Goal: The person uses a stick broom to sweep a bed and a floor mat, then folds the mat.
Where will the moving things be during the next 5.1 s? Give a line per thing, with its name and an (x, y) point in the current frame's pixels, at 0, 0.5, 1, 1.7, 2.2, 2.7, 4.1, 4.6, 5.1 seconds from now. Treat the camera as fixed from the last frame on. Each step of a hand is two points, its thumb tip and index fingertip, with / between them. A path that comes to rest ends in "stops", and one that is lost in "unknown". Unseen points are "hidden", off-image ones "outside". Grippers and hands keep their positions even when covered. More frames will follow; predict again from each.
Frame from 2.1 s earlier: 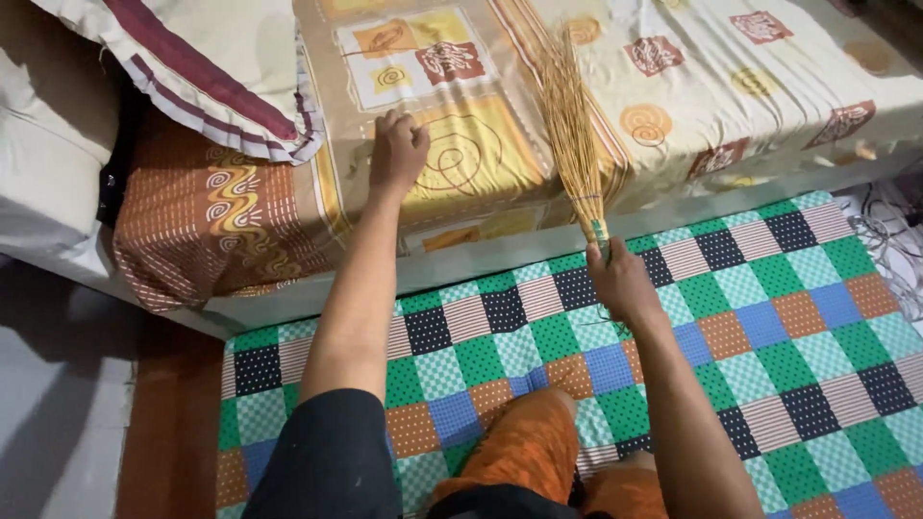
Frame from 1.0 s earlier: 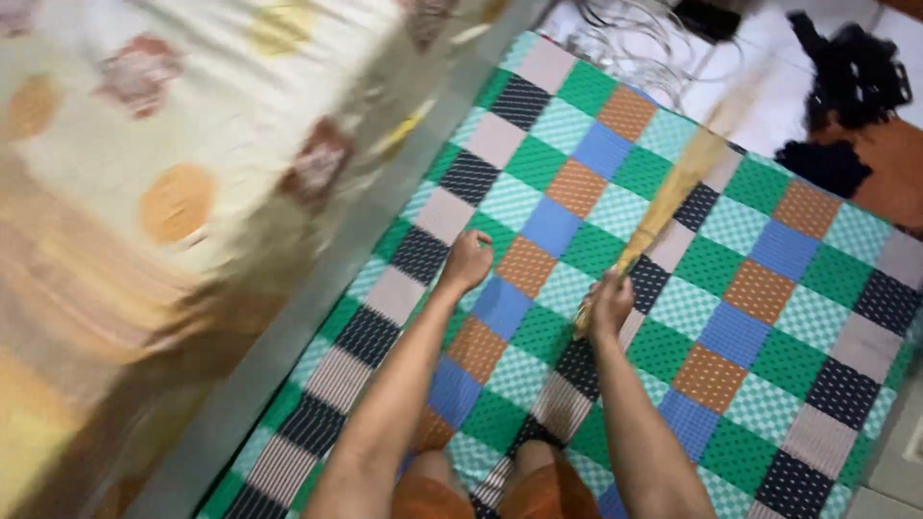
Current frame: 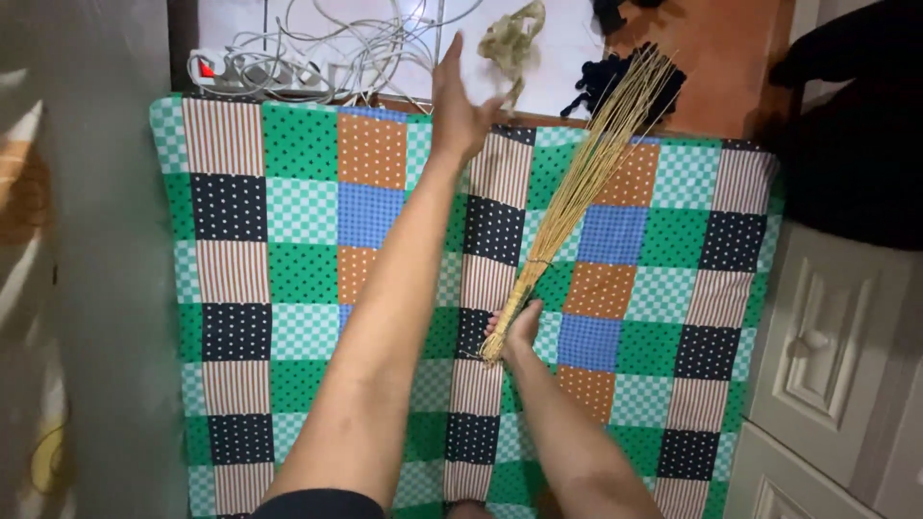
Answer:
straw stick broom: (570, 209) (561, 208) (557, 241) (248, 491) outside outside outside outside outside
left hand: (505, 95)/(457, 33) (430, 362)/(405, 327) (428, 393)/(417, 329) outside outside outside outside outside outside
right hand: (539, 301)/(500, 309) (524, 297)/(497, 307) (525, 312)/(496, 322) outside/(306, 514) outside outside outside outside outside

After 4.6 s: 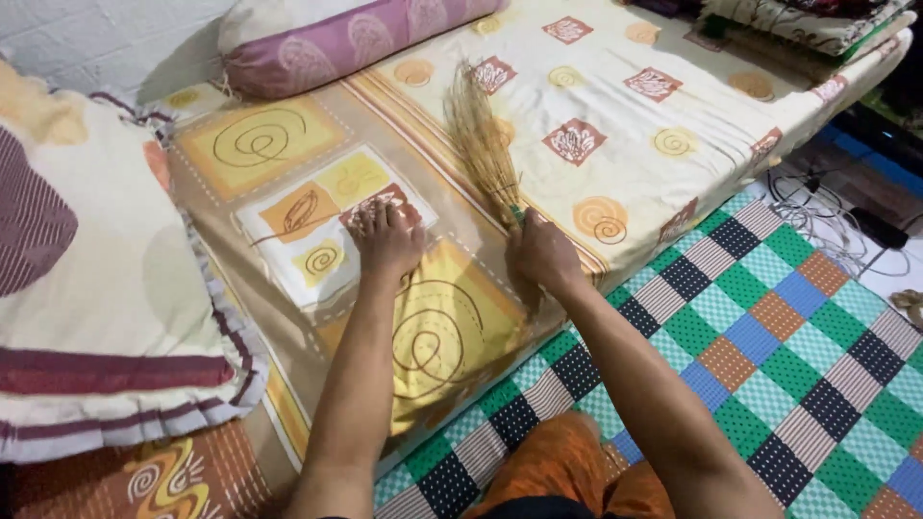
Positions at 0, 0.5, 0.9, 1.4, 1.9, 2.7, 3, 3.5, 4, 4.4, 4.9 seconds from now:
straw stick broom: (490, 159) (494, 159) (584, 158) (579, 181) (608, 153) (550, 122) (658, 138) (528, 120) (699, 137) (592, 116) (743, 138)
left hand: (419, 227)/(390, 208) (422, 224)/(396, 201) (421, 220)/(393, 198) (440, 215)/(400, 195) (552, 231)/(526, 197) (586, 262)/(576, 216) (591, 276)/(575, 221) stops
right hand: (510, 233)/(524, 219) (509, 228)/(522, 220) (591, 227)/(607, 226) (597, 263)/(604, 255) (616, 242)/(619, 206) (570, 190)/(569, 166) (647, 217)/(666, 180) (563, 189)/(561, 170) (666, 209)/(687, 183) (594, 209)/(597, 199) (704, 218)/(730, 198)

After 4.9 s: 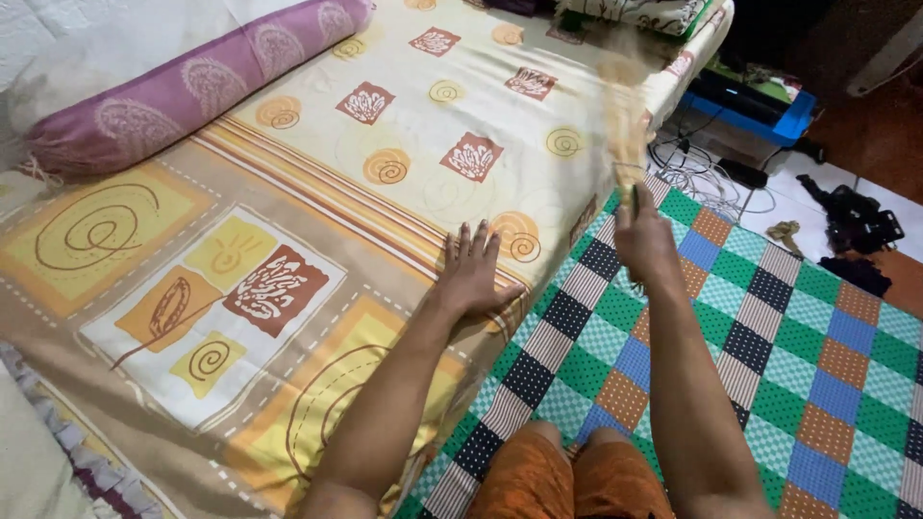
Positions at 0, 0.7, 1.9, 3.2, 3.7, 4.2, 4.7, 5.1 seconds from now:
straw stick broom: (626, 133) (658, 177) (666, 151) (539, 283) (538, 261) (246, 427) outside outside
left hand: (525, 292)/(496, 238) (534, 288)/(502, 237) (639, 131)/(632, 103) (472, 383)/(434, 331) (420, 446)/(383, 412) outside outside outside
right hand: (611, 219)/(629, 191) (660, 250)/(665, 259) (646, 169)/(628, 179) (484, 328)/(481, 339) (491, 346)/(507, 328) (373, 515)/(373, 469) outside outside

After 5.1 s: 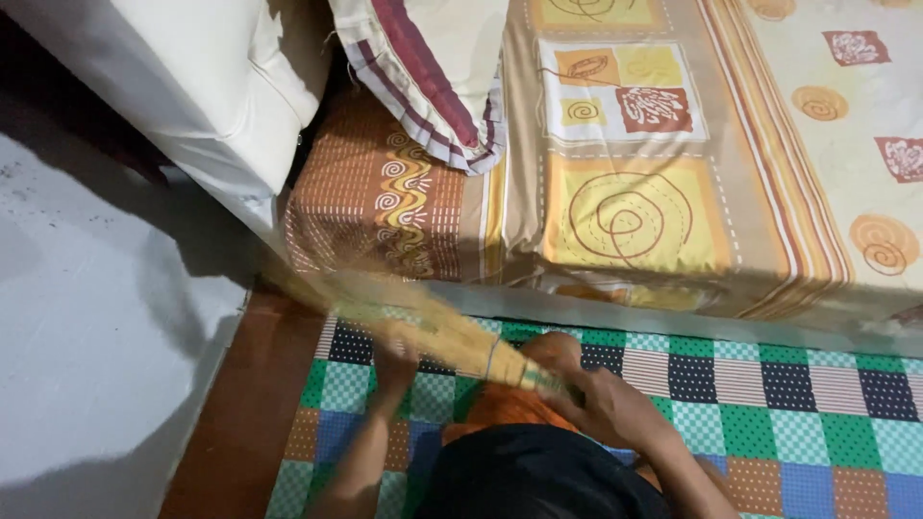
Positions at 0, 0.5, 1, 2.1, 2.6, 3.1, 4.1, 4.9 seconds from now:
straw stick broom: (433, 329) (505, 286) (682, 267) (591, 220) (803, 236) (869, 190) outside (784, 306)
left hand: (404, 335)/(403, 324) (438, 321)/(443, 316) (491, 248)/(503, 250) (550, 253)/(540, 262) (605, 226)/(606, 196) (665, 229)/(644, 180) (691, 266)/(675, 205) (678, 287)/(698, 225)
right hand: (543, 397)/(540, 376) (600, 384)/(594, 355) (683, 370)/(693, 344) (662, 333)/(658, 301) (767, 344)/(785, 330) (794, 288)/(829, 256) outside (668, 297)/(674, 312)

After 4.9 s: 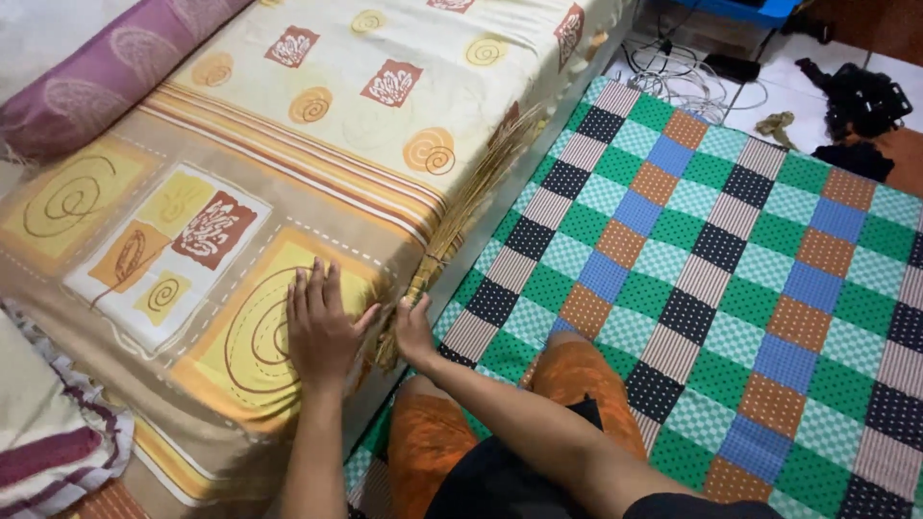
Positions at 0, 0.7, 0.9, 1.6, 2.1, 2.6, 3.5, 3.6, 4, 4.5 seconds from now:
straw stick broom: (459, 219) (567, 226) (582, 202) (668, 204) (775, 228) (777, 298) (812, 323) (801, 311) (603, 277) (712, 388)
left hand: (382, 308)/(333, 266) (384, 307)/(336, 263) (403, 293)/(352, 254) (529, 235)/(519, 193) (574, 294)/(576, 244) (572, 308)/(571, 251) (573, 312)/(568, 254) (571, 308)/(571, 254) (559, 312)/(557, 285) (552, 340)/(539, 328)
right hand: (404, 298)/(426, 292) (537, 290)/(536, 292) (566, 264)/(566, 265) (660, 260)/(659, 266) (735, 284)/(729, 289) (730, 331)/(723, 349) (728, 332)/(733, 356) (712, 327)/(716, 346) (604, 356)/(609, 365) (648, 442)/(640, 442)

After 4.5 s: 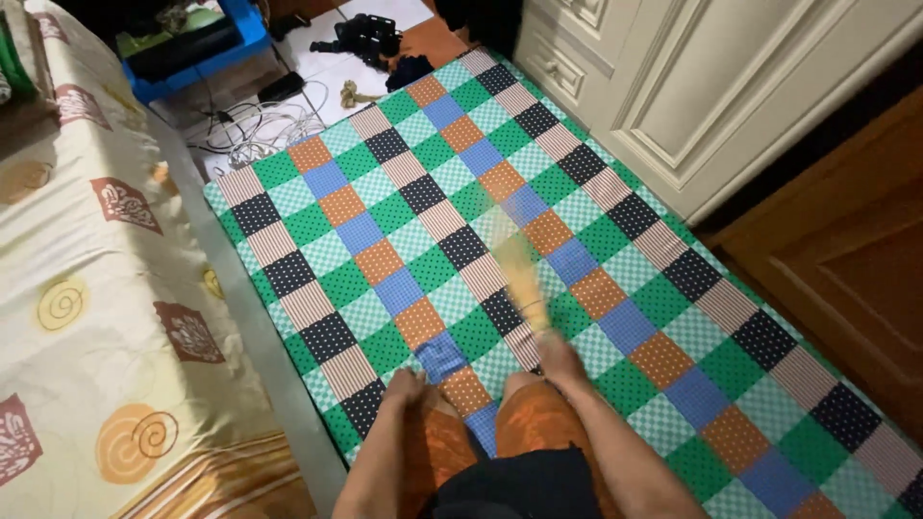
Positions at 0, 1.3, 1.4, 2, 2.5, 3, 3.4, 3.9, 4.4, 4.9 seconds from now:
straw stick broom: (519, 274) (645, 316) (663, 301) (635, 300) (663, 305) (639, 301) (659, 312) (713, 473) outside outside
left hand: (429, 371)/(414, 375) (498, 362)/(491, 333) (525, 339)/(524, 310) (611, 308)/(619, 281) (584, 326)/(597, 284) (595, 327)/(581, 317) (604, 299)/(643, 270) (580, 304)/(627, 287) (573, 339)/(603, 331) (572, 355)/(603, 332)
right hand: (541, 344)/(539, 349) (645, 397)/(654, 418) (652, 381)/(661, 406) (652, 379)/(657, 407) (676, 375)/(673, 390) (642, 384)/(652, 394) (633, 383)/(639, 404) (622, 441)/(615, 452) (644, 490)/(622, 500) outside

